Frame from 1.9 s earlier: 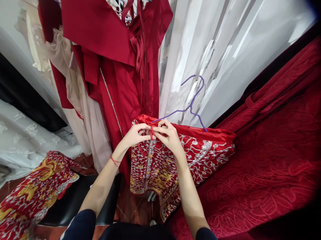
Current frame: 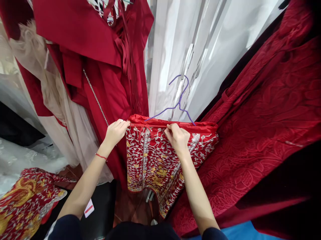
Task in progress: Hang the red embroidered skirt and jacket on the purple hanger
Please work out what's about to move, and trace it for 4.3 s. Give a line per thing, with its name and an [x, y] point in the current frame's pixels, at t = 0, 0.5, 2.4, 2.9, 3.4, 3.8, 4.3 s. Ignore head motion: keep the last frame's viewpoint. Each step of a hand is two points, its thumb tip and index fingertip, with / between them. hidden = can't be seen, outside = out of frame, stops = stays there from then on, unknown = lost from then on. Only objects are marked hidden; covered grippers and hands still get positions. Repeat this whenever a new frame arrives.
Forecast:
red embroidered skirt: [163, 161] [168, 160] [188, 158] [188, 158] [186, 159] [185, 158] [176, 160]
left hand: [128, 124]/[130, 124] [128, 130]/[129, 129] [142, 124]/[140, 114] [132, 114]/[130, 120] [140, 111]/[138, 116] [132, 115]/[132, 116] [132, 115]/[131, 119]
right hand: [168, 125]/[168, 129] [167, 128]/[166, 132] [183, 130]/[183, 127] [208, 130]/[202, 130] [199, 126]/[193, 125] [216, 127]/[214, 126] [205, 134]/[207, 141]

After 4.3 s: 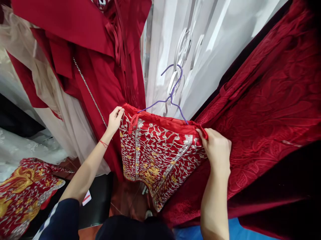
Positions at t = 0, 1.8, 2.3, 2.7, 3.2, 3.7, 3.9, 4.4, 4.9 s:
red embroidered skirt: [156, 155] outside stops
red and gold embroidered jacket: [25, 190] outside outside outside outside outside outside outside outside
left hand: [124, 109]/[124, 113] outside outside unknown
right hand: [198, 130]/[200, 138] outside outside outside [8, 201]/[15, 196] outside outside outside outside

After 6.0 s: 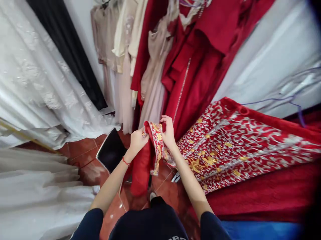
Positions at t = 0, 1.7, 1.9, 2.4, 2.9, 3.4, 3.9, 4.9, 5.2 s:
red embroidered skirt: [231, 147] [231, 147] [235, 154] [232, 154] [228, 145] stops
red and gold embroidered jacket: [150, 150] [207, 122] [191, 114] [202, 123] [199, 124] [205, 122] [210, 115] [244, 102] [245, 103]
purple hanger: [292, 100] [292, 100] [292, 100] [292, 100] [297, 98] [297, 99] [296, 99] [303, 97] [303, 97]
left hand: [147, 134]/[148, 133] [195, 101]/[193, 98] [192, 92]/[190, 91] [219, 96]/[219, 93] [240, 102]/[239, 92] [256, 105]/[245, 97] [270, 99]/[261, 96] [293, 94]/[275, 95] [288, 90]/[271, 90]
right hand: [157, 126]/[160, 123] [225, 88]/[225, 82] [219, 98]/[222, 96] [251, 99]/[246, 102] [293, 98]/[296, 106] [285, 104]/[287, 108] [287, 101]/[275, 112] [265, 111]/[274, 119] [267, 122]/[275, 125]

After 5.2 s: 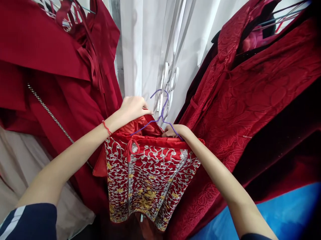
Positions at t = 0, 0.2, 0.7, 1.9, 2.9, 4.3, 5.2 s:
red and gold embroidered jacket: [135, 128] [117, 129] [124, 126] [127, 126] [135, 131] [130, 168] [122, 174]
left hand: [153, 111]/[146, 111] [144, 103]/[137, 101] [151, 93]/[143, 90] [112, 107]/[110, 107] [88, 135]/[82, 138] [141, 131]/[132, 131] [129, 130]/[120, 129]
right hand: [160, 140]/[166, 138] [170, 137]/[174, 138] [150, 132]/[159, 138] [180, 128]/[183, 126] [187, 115]/[189, 117] [197, 144]/[198, 139] [209, 152]/[211, 155]

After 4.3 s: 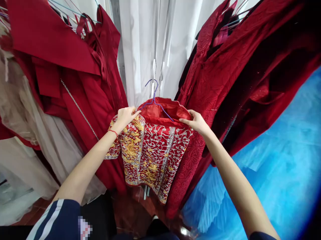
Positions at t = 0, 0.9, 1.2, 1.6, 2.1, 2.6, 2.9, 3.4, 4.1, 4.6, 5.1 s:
red and gold embroidered jacket: [133, 137] [127, 139] [129, 139] [147, 140] [139, 141] [168, 124] [185, 134] [188, 132] [162, 136] [153, 135] [172, 131]
purple hanger: [154, 100] [154, 100] [154, 100] [154, 100] [154, 100] [155, 97] [155, 96] [155, 96] [156, 92] stops
left hand: [141, 112]/[134, 113] [131, 110]/[125, 111] [132, 111]/[126, 112] [138, 115]/[132, 117] [142, 116]/[136, 111] [166, 112]/[161, 110] [164, 112]/[161, 110] [170, 109]/[161, 109] [162, 108]/[161, 105] [166, 105]/[159, 104] [169, 102]/[158, 104]
right hand: [180, 117]/[181, 115] [188, 123]/[191, 126] [199, 127]/[195, 127] [173, 139]/[168, 135] [176, 133]/[179, 128] [202, 123]/[199, 124] [204, 118]/[201, 121] [207, 117]/[204, 120] [171, 153]/[172, 146] [183, 156]/[187, 167] unknown

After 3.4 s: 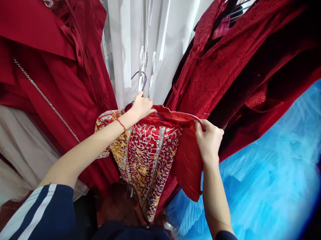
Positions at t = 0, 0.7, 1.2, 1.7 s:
red and gold embroidered jacket: [176, 137] [147, 138] [137, 138] [159, 133]
purple hanger: [142, 92] [144, 88] [144, 86] [144, 85]
left hand: [158, 109]/[150, 108] [150, 107]/[150, 104] [155, 104]/[148, 102] [158, 101]/[146, 102]
right hand: [197, 121]/[194, 124] [156, 158]/[158, 150] [167, 164]/[171, 175] unknown

